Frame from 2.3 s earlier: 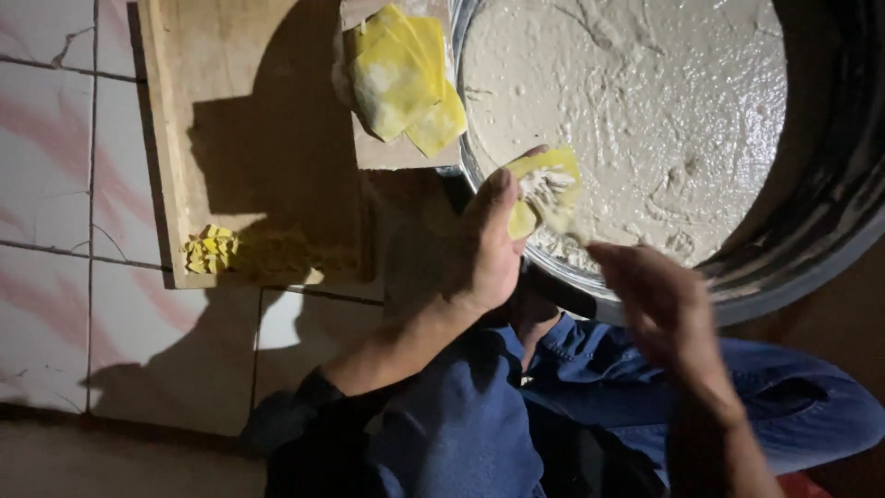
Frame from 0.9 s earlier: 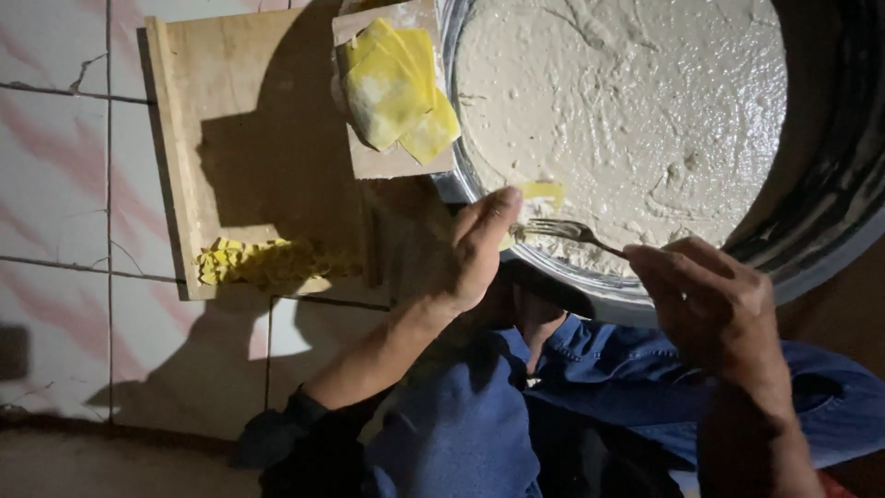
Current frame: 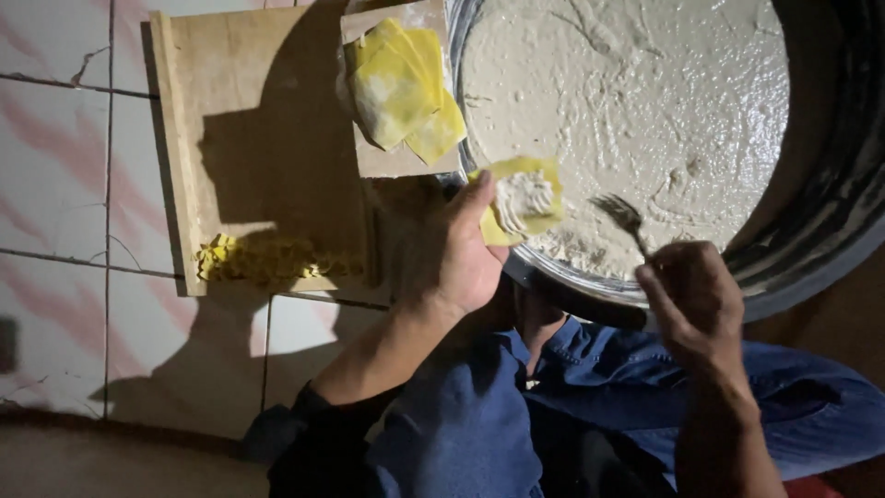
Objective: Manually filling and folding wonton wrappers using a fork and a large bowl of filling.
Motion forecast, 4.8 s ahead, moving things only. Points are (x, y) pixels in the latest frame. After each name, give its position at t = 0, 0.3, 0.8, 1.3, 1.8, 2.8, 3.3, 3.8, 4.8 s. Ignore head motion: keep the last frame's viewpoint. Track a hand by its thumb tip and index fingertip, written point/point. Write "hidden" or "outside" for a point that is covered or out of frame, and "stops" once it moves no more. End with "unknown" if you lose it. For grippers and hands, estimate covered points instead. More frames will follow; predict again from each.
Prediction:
metal fork: (636, 235) (658, 270) (730, 247) (737, 263) (707, 269) (566, 235) hidden hidden (695, 228)
yellow wonton wrapper: (520, 201) (553, 244) (583, 254) (602, 254) (599, 260) (442, 284) hidden hidden hidden
yellow wonton wrapper: (390, 91) (390, 91) (390, 91) (390, 91) (390, 91) (390, 91) (390, 91) (390, 91) (393, 73)
left hand: (485, 176)/(514, 165) (532, 212)/(552, 215) (531, 290)/(568, 220) (552, 270)/(564, 260) (575, 272)/(573, 238) (436, 273)/(448, 263) (322, 239)/(324, 231) (308, 251)/(316, 259) (403, 111)/(411, 104)
right hand: (642, 280)/(647, 264) (593, 253)/(602, 242) (633, 267)/(649, 256) (641, 278)/(659, 267) (626, 283)/(638, 265) (547, 274)/(586, 232) unknown

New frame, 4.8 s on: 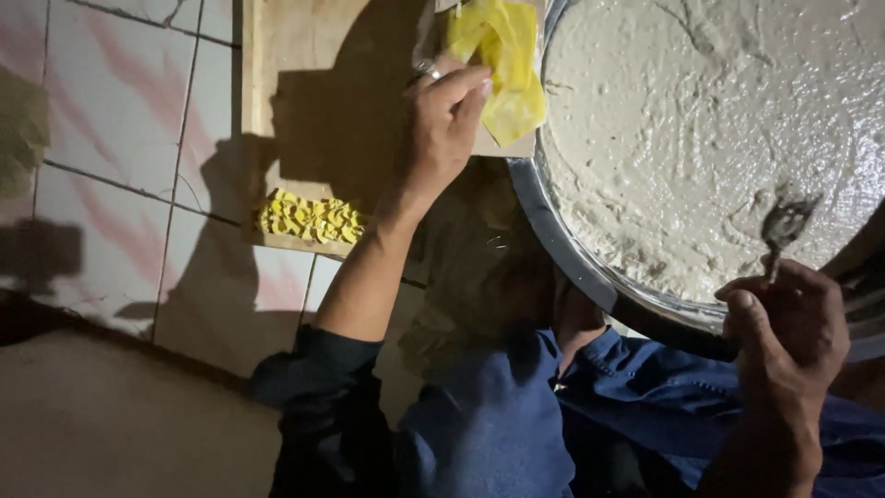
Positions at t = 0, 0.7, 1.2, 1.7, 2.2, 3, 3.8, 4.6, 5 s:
metal fork: (776, 249) (727, 240) (712, 293) (709, 295) (699, 270) (700, 250) (638, 255) (653, 246) (669, 257)
yellow wonton wrapper: (480, 41) (412, 61) (509, 161) (525, 186) (599, 215) (629, 212) (628, 189) (626, 190) (605, 189)
left hand: (485, 82)/(493, 76) (363, 69)/(393, 39) (476, 142)/(495, 110) (500, 162)/(521, 147) (572, 185)/(607, 183) (611, 185)/(646, 195) (594, 159)/(635, 147) (592, 172)/(637, 156) (561, 161)/(604, 149)
right hand: (740, 291)/(777, 270) (747, 283)/(736, 257) (776, 335)/(732, 302) (750, 321)/(728, 319) (751, 326)/(726, 287) (751, 286)/(740, 277) (660, 303)/(649, 277) (686, 292)/(680, 268) (714, 302)/(702, 288)

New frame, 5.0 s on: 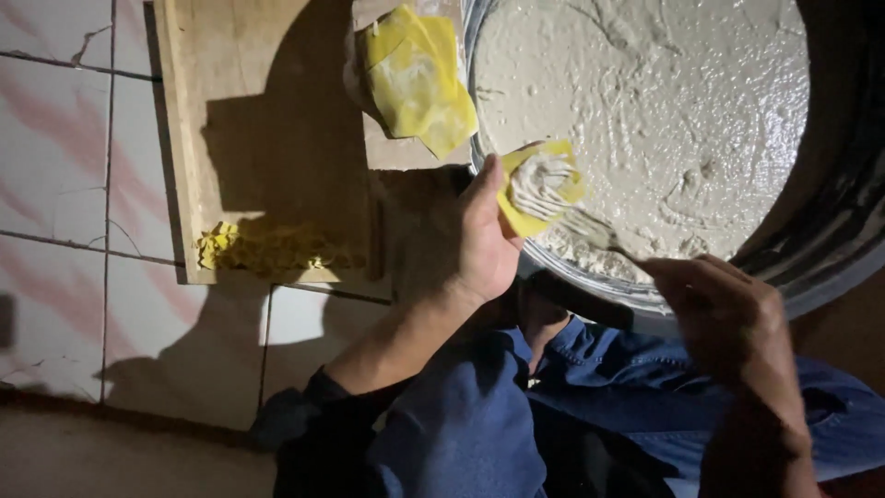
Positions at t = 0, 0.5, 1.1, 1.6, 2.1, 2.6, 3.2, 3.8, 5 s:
metal fork: (608, 243) (686, 275) (764, 279) (696, 285) (625, 268) (679, 222) (701, 241) (712, 240) (709, 224)
yellow wonton wrapper: (539, 187) (577, 250) (613, 255) (614, 256) (570, 283) (348, 211) hidden hidden hidden
yellow wonton wrapper: hidden hidden hidden hidden hidden (427, 94) (427, 94) (427, 94) (407, 48)
left hand: (494, 164)/(534, 148) (560, 214)/(585, 213) (579, 282)/(587, 237) (594, 257)/(607, 244) (537, 292)/(584, 251) (340, 225)/(340, 218) (308, 242)/(319, 241) (309, 238)/(324, 247) (401, 91)/(406, 88)
right hand: (654, 282)/(642, 269) (611, 262)/(624, 246) (658, 274)/(675, 251) (653, 300)/(660, 249) (592, 287)/(644, 237) (631, 255)/(644, 253) (658, 263)/(663, 262) (670, 266)/(677, 259) (706, 265)/(729, 235)

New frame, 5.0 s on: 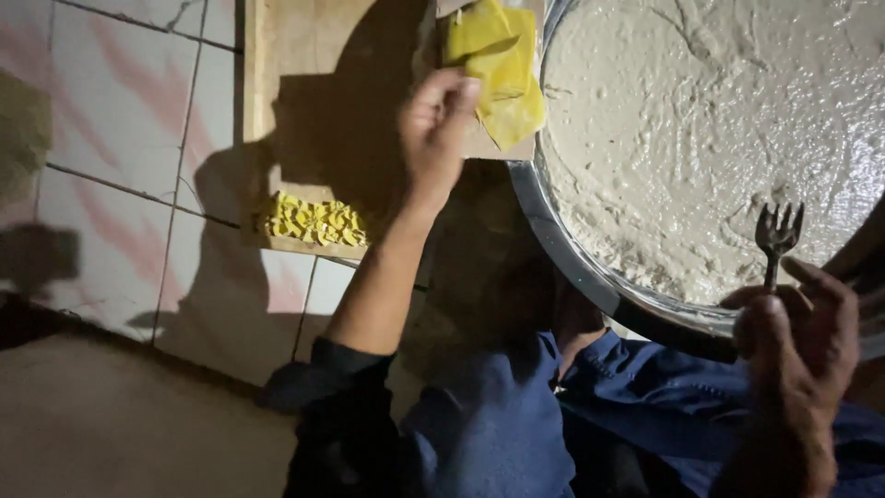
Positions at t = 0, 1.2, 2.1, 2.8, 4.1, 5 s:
metal fork: (774, 255) (673, 287) (664, 241) (671, 256) (766, 291) (875, 336)
yellow wonton wrapper: (483, 44) (530, 196) (617, 184) (622, 222) (624, 243) (681, 278)
left hand: (474, 86)/(478, 84) (523, 167)/(541, 156) (581, 162)/(630, 145) (601, 183)/(654, 190) (602, 201)/(655, 212) (649, 297)/(657, 264)
right hand: (764, 296)/(795, 268) (722, 312)/(712, 322) (698, 296)/(687, 260) (745, 288)/(716, 277) (682, 276)/(714, 253) (723, 310)/(749, 294)

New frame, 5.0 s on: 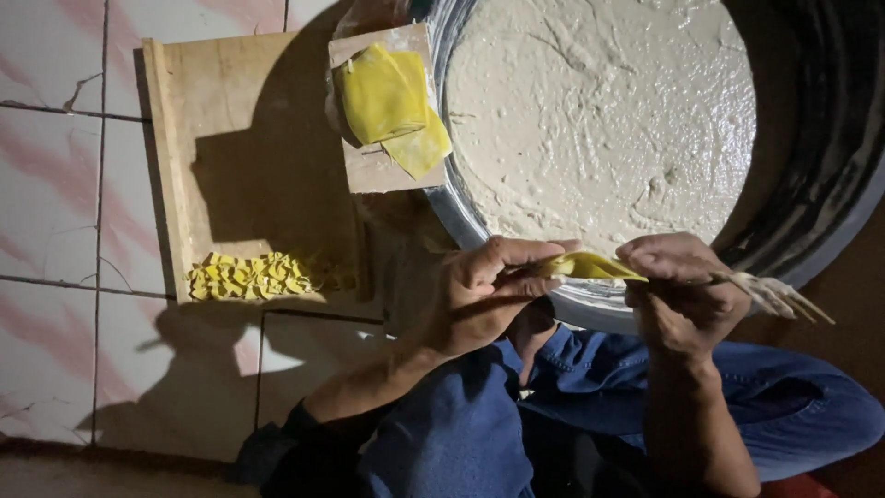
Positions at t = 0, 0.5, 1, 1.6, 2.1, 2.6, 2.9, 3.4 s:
metal fork: (747, 285) (701, 282) (650, 271) (622, 221) (645, 227) (668, 234) stops
yellow wonton wrapper: (592, 266) (592, 274) (562, 276) (353, 241) hidden hidden hidden hidden
left hand: (557, 289)/(557, 258) (560, 282)/(582, 264) (543, 283)/(550, 269) (342, 256)/(344, 248) (319, 268)/(320, 261) (311, 269)/(308, 280) (364, 156)/(355, 134) (384, 100)/(386, 116)
right hand: (629, 287)/(647, 269) (625, 296)/(618, 273) (580, 280)/(627, 245) (587, 262)/(617, 234) (630, 267)/(630, 266) (634, 273)/(639, 268) (634, 271)/(677, 238) (644, 274)/(675, 236)

